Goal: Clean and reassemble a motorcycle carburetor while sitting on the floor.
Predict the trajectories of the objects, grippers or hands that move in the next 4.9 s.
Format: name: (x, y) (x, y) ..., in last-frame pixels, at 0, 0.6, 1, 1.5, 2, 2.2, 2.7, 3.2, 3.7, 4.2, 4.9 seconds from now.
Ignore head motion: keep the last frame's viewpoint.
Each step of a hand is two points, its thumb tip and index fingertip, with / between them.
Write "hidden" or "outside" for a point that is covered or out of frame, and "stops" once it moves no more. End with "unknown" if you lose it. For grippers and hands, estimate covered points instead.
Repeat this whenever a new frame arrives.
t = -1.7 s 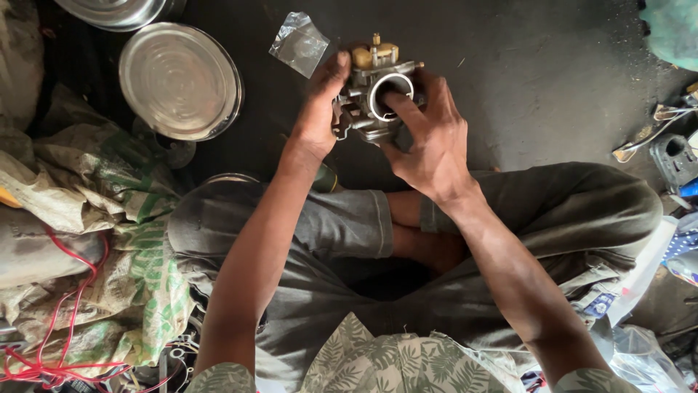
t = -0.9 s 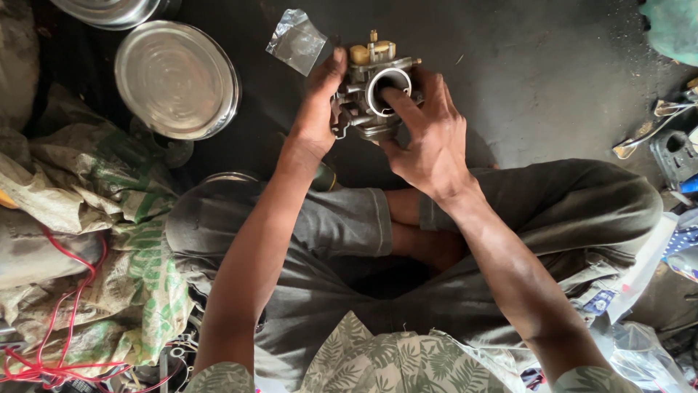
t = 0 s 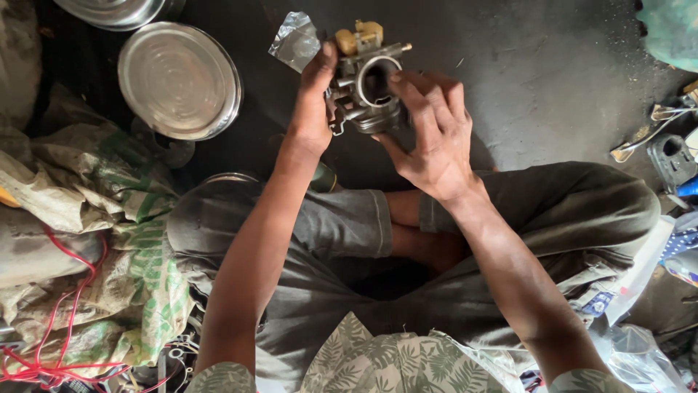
metal carburetor with yellow floats: (366, 81) (376, 86) stops
left hand: (323, 50)/(355, 45) (340, 53)/(361, 48) (341, 52)/(362, 44) (337, 52)/(362, 45) (313, 47)/(345, 40) (316, 45)/(347, 39) (321, 44)/(359, 42) (325, 46)/(360, 46) (315, 44)/(348, 39) (314, 44)/(350, 45) (320, 44)/(354, 47)
right hand: (377, 132)/(394, 76) (381, 136)/(388, 87) (380, 137)/(388, 97) (379, 136)/(387, 92) (381, 136)/(400, 91) (380, 135)/(406, 84) (375, 134)/(403, 79) (379, 135)/(397, 83) (374, 137)/(396, 79) (371, 139)/(396, 96) (374, 143)/(392, 85)

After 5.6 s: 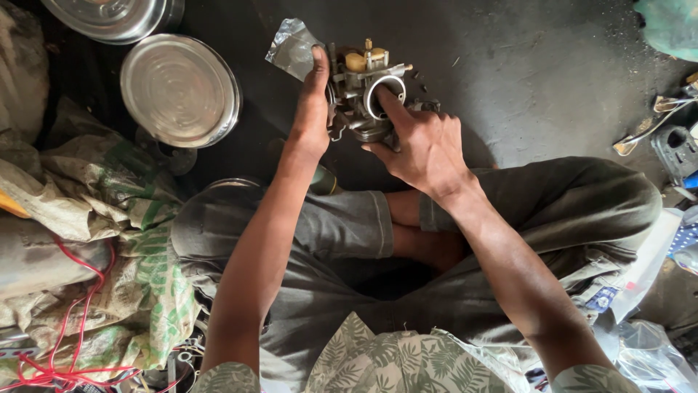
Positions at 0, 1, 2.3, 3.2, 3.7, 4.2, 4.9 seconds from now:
metal carburetor with yellow floats: (369, 93) (374, 90) (366, 84) (367, 88) (365, 90) (365, 88) (353, 97)
left hand: (316, 55)/(352, 59) (327, 54)/(357, 46) (315, 57)/(342, 40) (312, 53)/(346, 45) (314, 52)/(346, 47) (312, 51)/(325, 53) (335, 76)/(336, 68)
right hand: (370, 146)/(381, 91) (370, 135)/(386, 113) (364, 146)/(383, 100) (369, 145)/(382, 103) (371, 148)/(380, 110) (368, 142)/(378, 104) (377, 138)/(369, 93)

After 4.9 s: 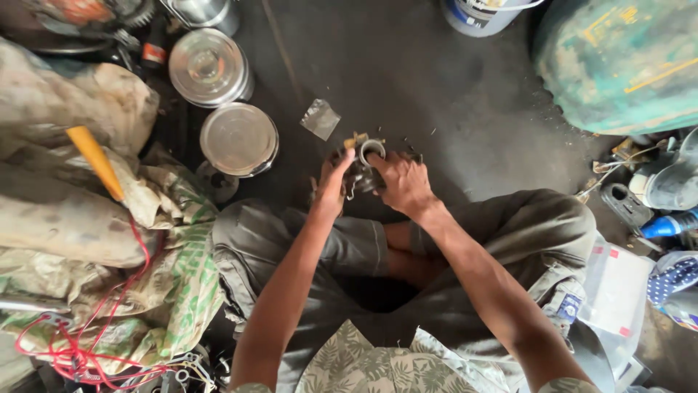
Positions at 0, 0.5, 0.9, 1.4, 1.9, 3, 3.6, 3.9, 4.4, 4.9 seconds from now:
metal carburetor with yellow floats: (361, 164) (360, 182) (361, 191) (359, 196) (361, 195) (360, 193) (357, 187) (358, 191) (356, 189) (347, 181)
left hand: (349, 151)/(350, 149) (351, 172)/(348, 169) (352, 184)/(344, 173) (337, 174)/(338, 170) (342, 176)/(340, 172) (336, 177)/(339, 171) (334, 172)/(336, 169) (335, 175)/(336, 171) (332, 173)/(335, 168) (317, 163)/(324, 163)
right hand: (378, 191)/(371, 159) (383, 203)/(367, 179) (384, 225)/(370, 192) (374, 245)/(370, 208) (371, 246)/(372, 212) (377, 245)/(369, 208) (381, 243)/(365, 202) (373, 240)/(367, 200) (374, 241)/(365, 202) (396, 198)/(393, 189)

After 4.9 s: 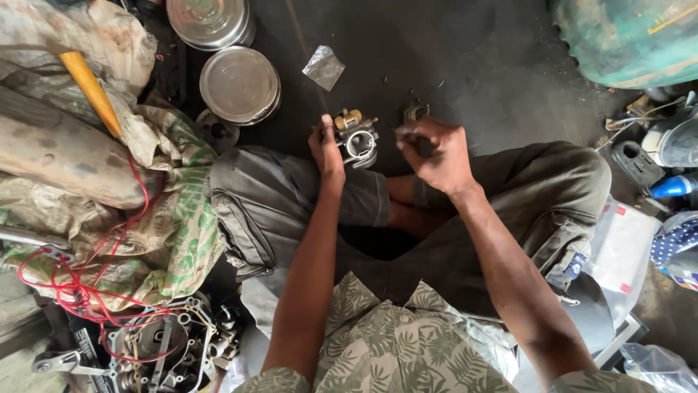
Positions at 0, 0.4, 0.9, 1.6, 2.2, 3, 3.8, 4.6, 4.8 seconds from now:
right hand: (404, 141)/(401, 129) (396, 135)/(396, 132) (414, 131)/(419, 151) (403, 143)/(393, 145) (387, 145)/(382, 138) (367, 164)/(368, 124) (376, 175)/(367, 138) (376, 164)/(367, 138) (377, 166)/(367, 136)

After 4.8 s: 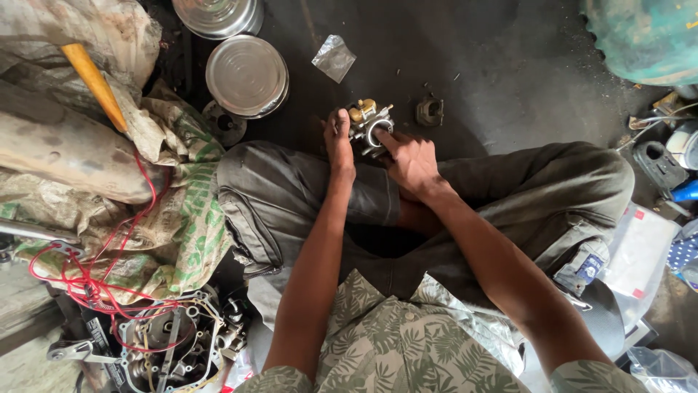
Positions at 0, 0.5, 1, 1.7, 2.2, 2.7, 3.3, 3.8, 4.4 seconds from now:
left hand: (343, 110)/(351, 117) (336, 113)/(343, 109) (335, 113)/(339, 110) (339, 112)/(346, 115) (361, 119)/(346, 109) (391, 138)/(363, 96) (381, 136)/(356, 105) (369, 143)/(368, 107) (366, 147)/(364, 110)
right hand: (386, 161)/(376, 130) (385, 158)/(370, 129) (385, 159)/(370, 130) (390, 158)/(372, 129) (378, 157)/(380, 127) (390, 146)/(384, 128) (402, 119)/(401, 114) (391, 124)/(395, 126) (390, 120)/(394, 128)

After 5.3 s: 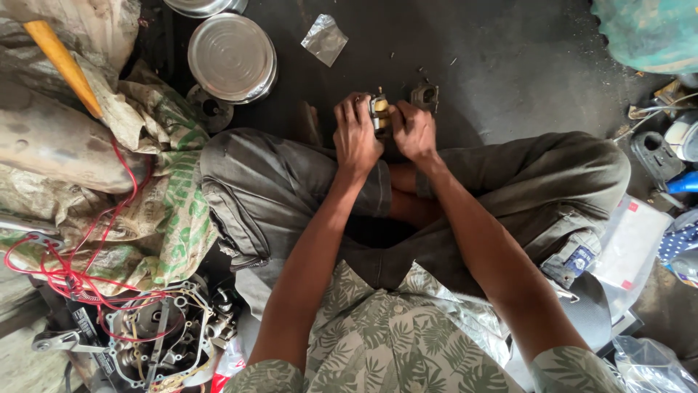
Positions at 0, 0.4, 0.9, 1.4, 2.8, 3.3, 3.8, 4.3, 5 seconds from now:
metal carburetor with yellow floats: (378, 112) (379, 113) (380, 112) (386, 104) (372, 120) (372, 123) (389, 103) stops
left hand: (370, 132)/(368, 97) (380, 134)/(369, 97) (372, 134)/(371, 97) (397, 122)/(362, 89) (346, 100)/(349, 102) (345, 107)/(368, 111) (356, 106)/(366, 100) (356, 104)/(367, 99) (360, 104)/(366, 95)
right hand: (392, 107)/(396, 114) (393, 106)/(399, 113) (395, 104)/(396, 114) (399, 97)/(403, 101) (399, 100)/(403, 111) (387, 110)/(397, 116) (421, 81)/(428, 99) stops

